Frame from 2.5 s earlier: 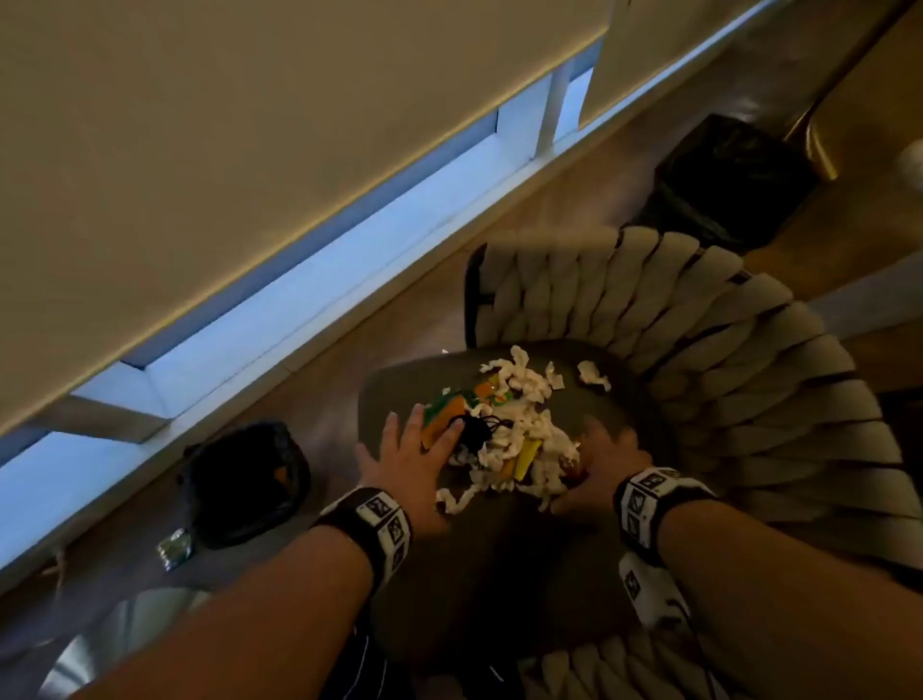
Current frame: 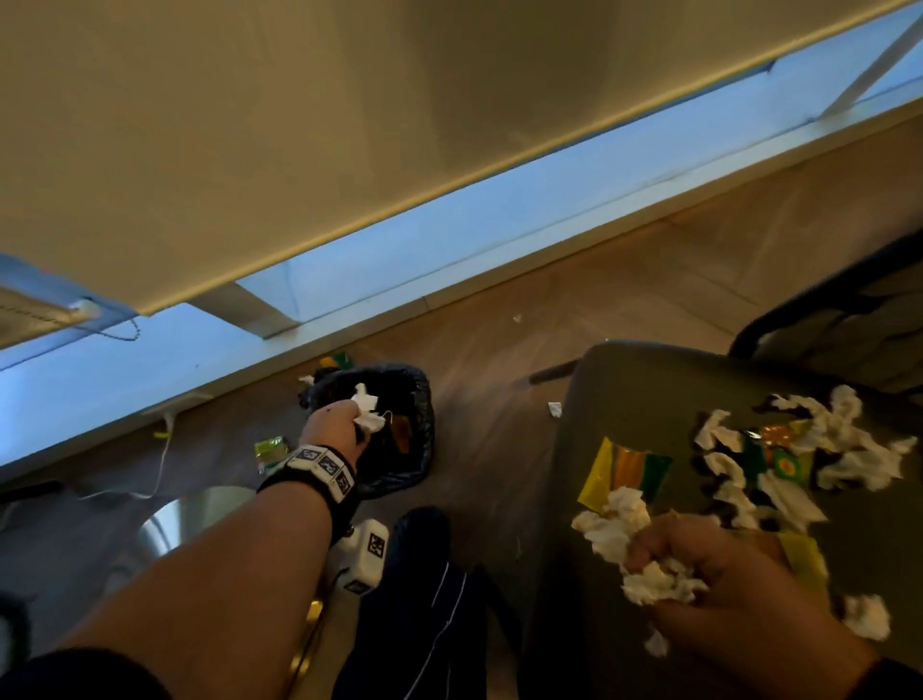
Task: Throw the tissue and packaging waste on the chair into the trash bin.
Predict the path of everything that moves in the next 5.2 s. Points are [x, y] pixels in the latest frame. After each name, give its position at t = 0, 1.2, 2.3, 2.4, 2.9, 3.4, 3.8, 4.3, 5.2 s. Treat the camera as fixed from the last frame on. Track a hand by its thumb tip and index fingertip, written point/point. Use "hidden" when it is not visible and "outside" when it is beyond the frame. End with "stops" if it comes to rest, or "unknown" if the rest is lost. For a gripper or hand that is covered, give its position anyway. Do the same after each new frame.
yellow, orange and green wrappers: [625, 473] [625, 473] [667, 486] [672, 494] [651, 560] [472, 424] [356, 455] hidden hidden
crumpled white tissue piece: [790, 499] [790, 499] [790, 499] [779, 475] [761, 527] [813, 525] [598, 481] [497, 468] [342, 433]
left hand: [377, 411]/[366, 424] [428, 557]/[414, 573] [717, 568]/[732, 527] [707, 545]/[726, 514] [631, 607]/[663, 562] [488, 452]/[494, 441] [358, 433]/[342, 440] [322, 435]/[307, 427] [380, 523]/[386, 537]
right hand: [644, 624]/[613, 565] [384, 446]/[381, 427] [726, 592]/[769, 477] [729, 579]/[738, 475] [763, 548]/[760, 494] [777, 514]/[778, 499] [570, 474]/[570, 472] [478, 473]/[475, 472] [356, 413]/[397, 406]

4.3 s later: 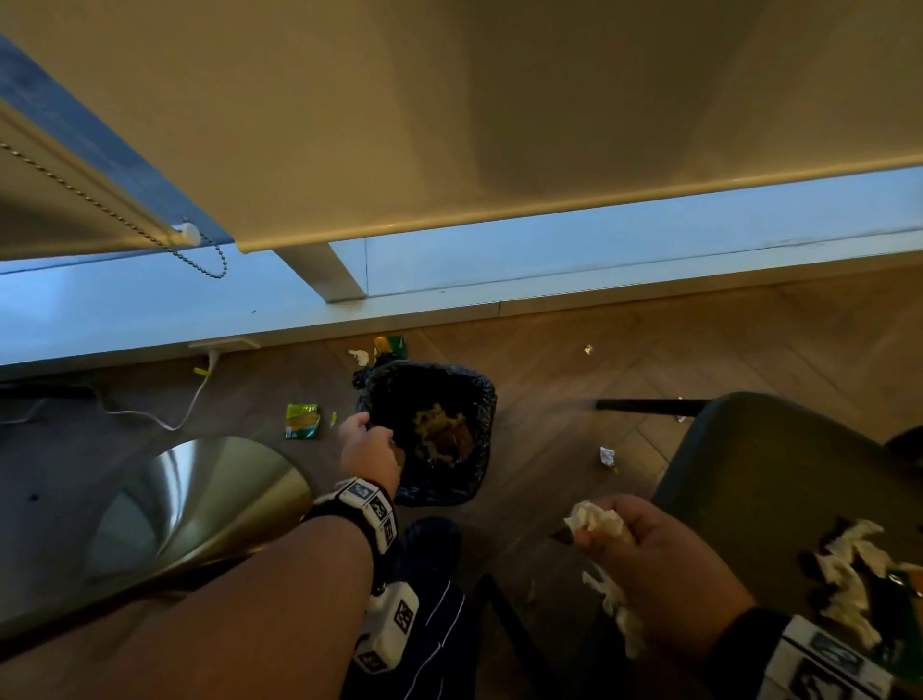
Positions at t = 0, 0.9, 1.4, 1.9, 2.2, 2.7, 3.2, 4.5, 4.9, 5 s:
crumpled white tissue piece: [597, 537] [402, 432] hidden hidden hidden hidden hidden hidden hidden hidden
bunch of tissues and snack wrapper: [880, 585] [880, 585] [880, 585] [878, 542] [787, 503] [815, 593] [800, 581] [533, 449] [436, 442] [420, 441]
left hand: [382, 429]/[365, 414] [427, 547]/[429, 565] [711, 512]/[689, 451] outside [893, 626]/[906, 517] [903, 646]/[904, 587] outside/[916, 582] unknown
right hand: [573, 536]/[574, 537] [427, 417]/[464, 417] outside outside [869, 595]/[886, 502] outside/[917, 622] [908, 598]/[900, 589] [527, 476]/[518, 477] [492, 459]/[474, 404] [524, 456]/[514, 409]

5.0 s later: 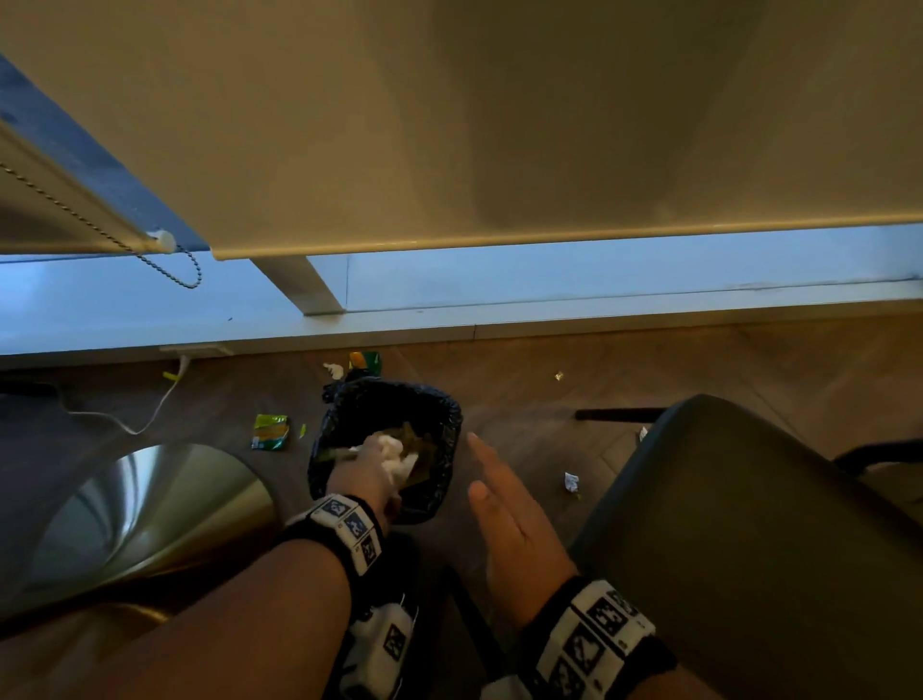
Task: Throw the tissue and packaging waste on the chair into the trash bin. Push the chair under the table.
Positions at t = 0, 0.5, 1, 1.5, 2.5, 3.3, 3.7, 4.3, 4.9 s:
woven-back chair with olive seat: [764, 556] [764, 556] [764, 556] outside outside outside outside outside outside
bunch of tissues and snack wrapper: [385, 458] [403, 435] [403, 435] [403, 435] hidden hidden hidden hidden hidden
left hand: [380, 445]/[370, 463] [430, 466]/[431, 471] outside outside unknown
right hand: [468, 477]/[465, 432] [662, 512]/[634, 501] outside outside unknown

